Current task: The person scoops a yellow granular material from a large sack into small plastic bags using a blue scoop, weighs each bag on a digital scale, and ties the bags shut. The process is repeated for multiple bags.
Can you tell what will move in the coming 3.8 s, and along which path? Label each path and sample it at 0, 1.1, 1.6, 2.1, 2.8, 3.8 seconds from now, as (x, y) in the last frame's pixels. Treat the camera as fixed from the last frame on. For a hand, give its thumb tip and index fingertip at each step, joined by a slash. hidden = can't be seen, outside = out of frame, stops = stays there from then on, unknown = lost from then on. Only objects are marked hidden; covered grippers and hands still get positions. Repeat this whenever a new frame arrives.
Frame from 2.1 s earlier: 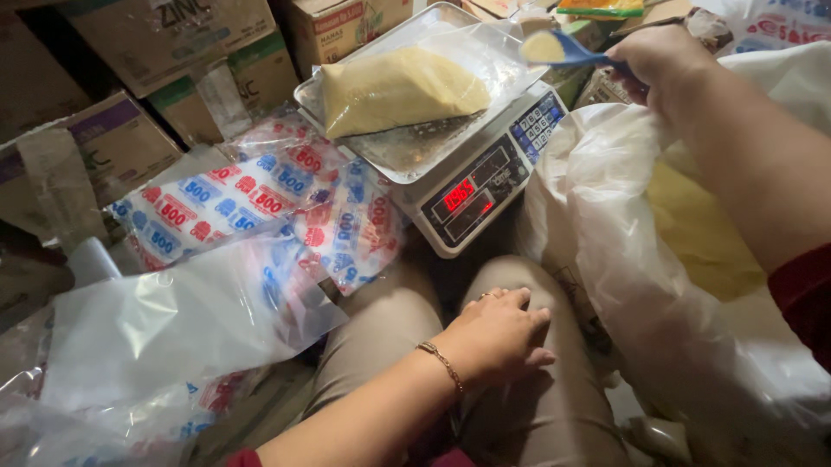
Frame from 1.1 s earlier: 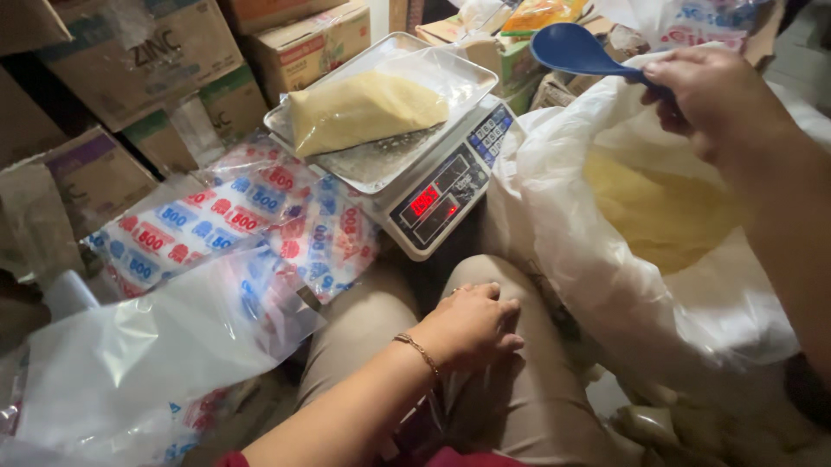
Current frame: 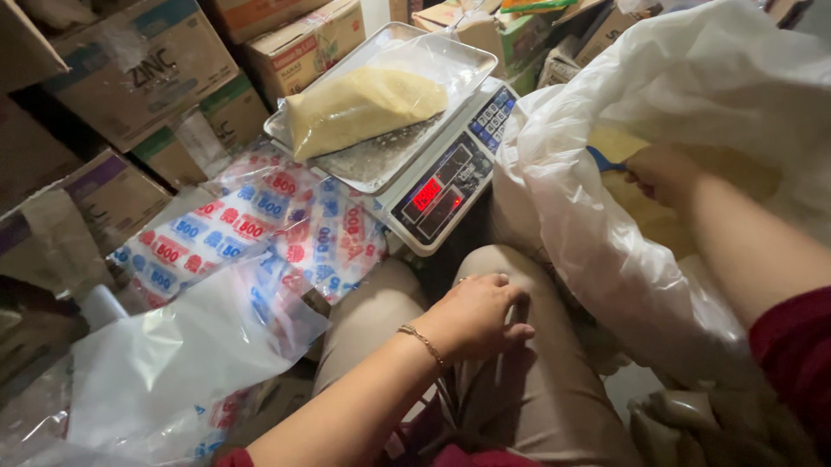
blue plastic scoop: (608, 163) (639, 28) (532, 16) (461, 60) (498, 60) (552, 18)
right hand: (627, 163)/(628, 175) (709, 45)/(697, 51) (565, 17)/(563, 21) (508, 49)/(504, 53) (539, 54)/(537, 57) (603, 14)/(596, 18)

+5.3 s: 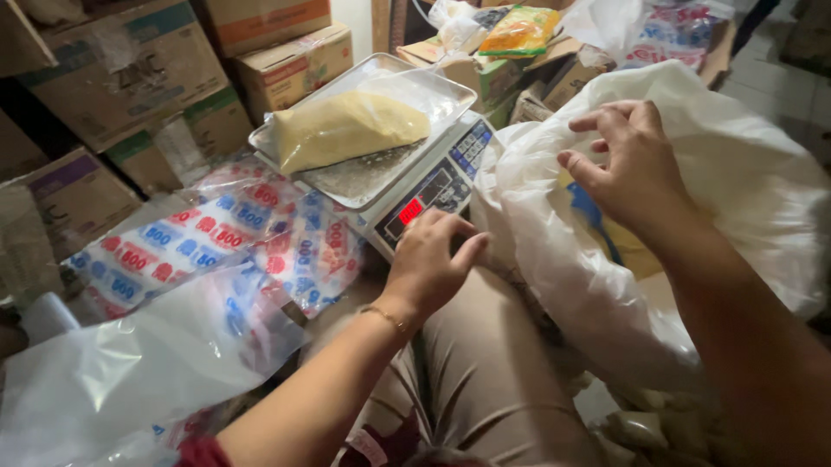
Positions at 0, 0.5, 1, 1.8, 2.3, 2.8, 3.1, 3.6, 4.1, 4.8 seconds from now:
left hand: (484, 243)/(468, 239) (435, 293)/(420, 267) (432, 287)/(424, 269) (439, 275)/(437, 259) (433, 275)/(433, 263) (419, 273)/(421, 262) (424, 269)/(427, 258) (427, 271)/(431, 261) (428, 270)/(430, 258) (424, 264)/(428, 253)
right hand: (565, 153)/(576, 126) (544, 280)/(524, 261) (586, 285)/(573, 256) (513, 384)/(493, 332) (538, 317)/(534, 265) (606, 236)/(612, 218) (525, 432)/(491, 374) (513, 370)/(486, 335) (551, 301)/(544, 279) (613, 337)/(609, 321)

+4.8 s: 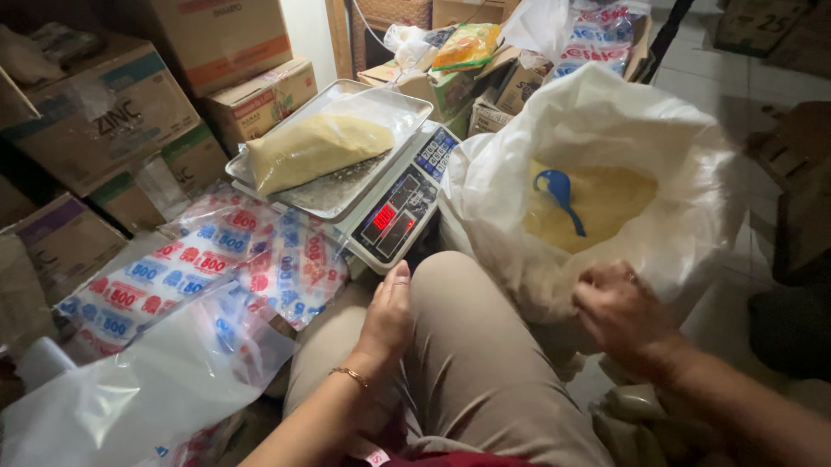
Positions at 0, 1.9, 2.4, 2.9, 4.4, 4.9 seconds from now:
clear plastic bag of yellow granules: (321, 148) (336, 147) (330, 143) (296, 157) (513, 236) (515, 232)
right hand: (584, 312)/(578, 298) (396, 145)/(392, 143) (378, 147)/(371, 153) (355, 128)/(350, 137) (617, 112)/(595, 124) (628, 97)/(603, 114)

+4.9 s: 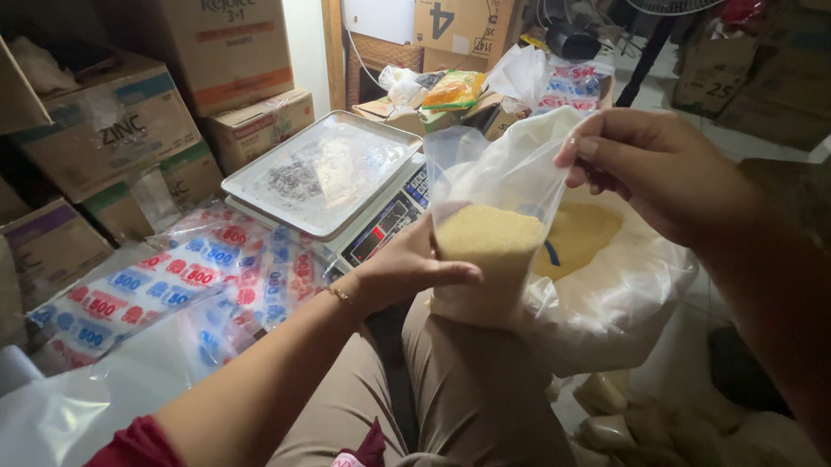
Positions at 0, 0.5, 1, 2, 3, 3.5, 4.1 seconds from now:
clear plastic bag of yellow granules: (487, 253) (488, 261) (482, 274) (506, 292) (510, 323) (538, 325) (512, 307)
left hand: (477, 275)/(471, 207) (503, 238)/(505, 212) (518, 236)/(527, 231) (557, 232)/(537, 229) (566, 231)/(566, 234) (520, 218)/(504, 214) (503, 276)/(512, 269)
right hand: (585, 147)/(567, 160) (549, 210)/(547, 158) (467, 199)/(480, 200) (580, 182)/(566, 185) (519, 269)/(517, 245) (487, 252)/(484, 234) (470, 283)/(472, 258)

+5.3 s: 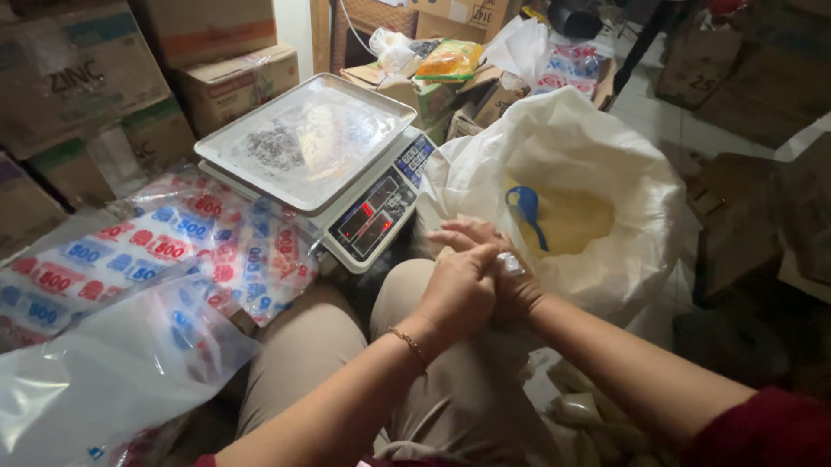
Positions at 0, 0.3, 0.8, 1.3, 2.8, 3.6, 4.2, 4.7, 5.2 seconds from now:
clear plastic bag of yellow granules: (504, 305) (495, 294) (495, 282) (511, 272) (495, 274) (486, 279) (488, 288) (467, 229) (676, 184)
left hand: (490, 270)/(501, 262) (473, 256)/(490, 238) (481, 267)/(486, 268) (494, 234)/(501, 227) (546, 231)/(538, 248) (530, 205)/(528, 228) (513, 255)/(515, 254) (498, 153)/(495, 146) (593, 44)/(575, 94)
right hand: (451, 276)/(445, 247) (452, 272)/(445, 253) (439, 262)/(433, 251) (453, 245)/(441, 233) (528, 130)/(527, 129) (576, 217)/(544, 150) (564, 246)/(570, 242) (547, 179)/(551, 205) (566, 159)/(561, 152)

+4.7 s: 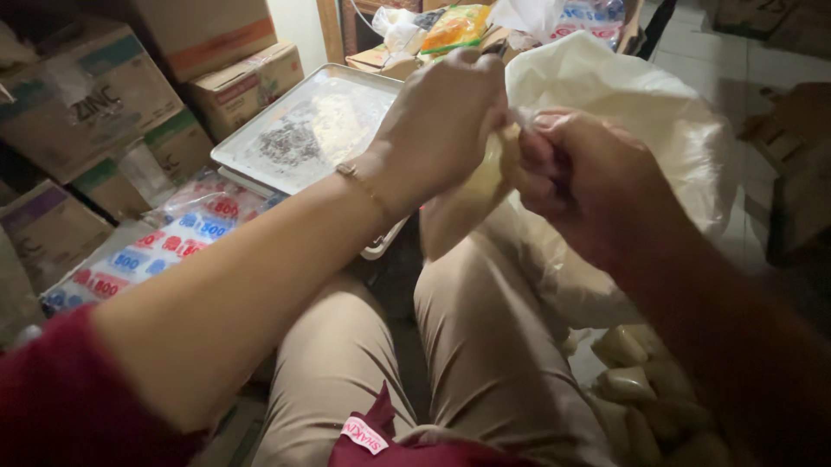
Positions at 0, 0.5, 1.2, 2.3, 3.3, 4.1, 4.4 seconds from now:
clear plastic bag of yellow granules: (470, 195) (688, 106) (482, 194) (512, 256) (525, 268) (510, 282) (511, 283)
left hand: (496, 108)/(492, 101) outside/(562, 23) (475, 68)/(481, 70) (513, 174)/(509, 169) (513, 173)/(517, 169) (527, 180)/(525, 179) (532, 184)/(524, 150)
right hand: (547, 127)/(554, 156) (549, 98)/(543, 92) (518, 84)/(517, 71) (545, 174)/(542, 174) (545, 169)/(536, 174) (534, 188)/(551, 164) (542, 189)/(544, 169)

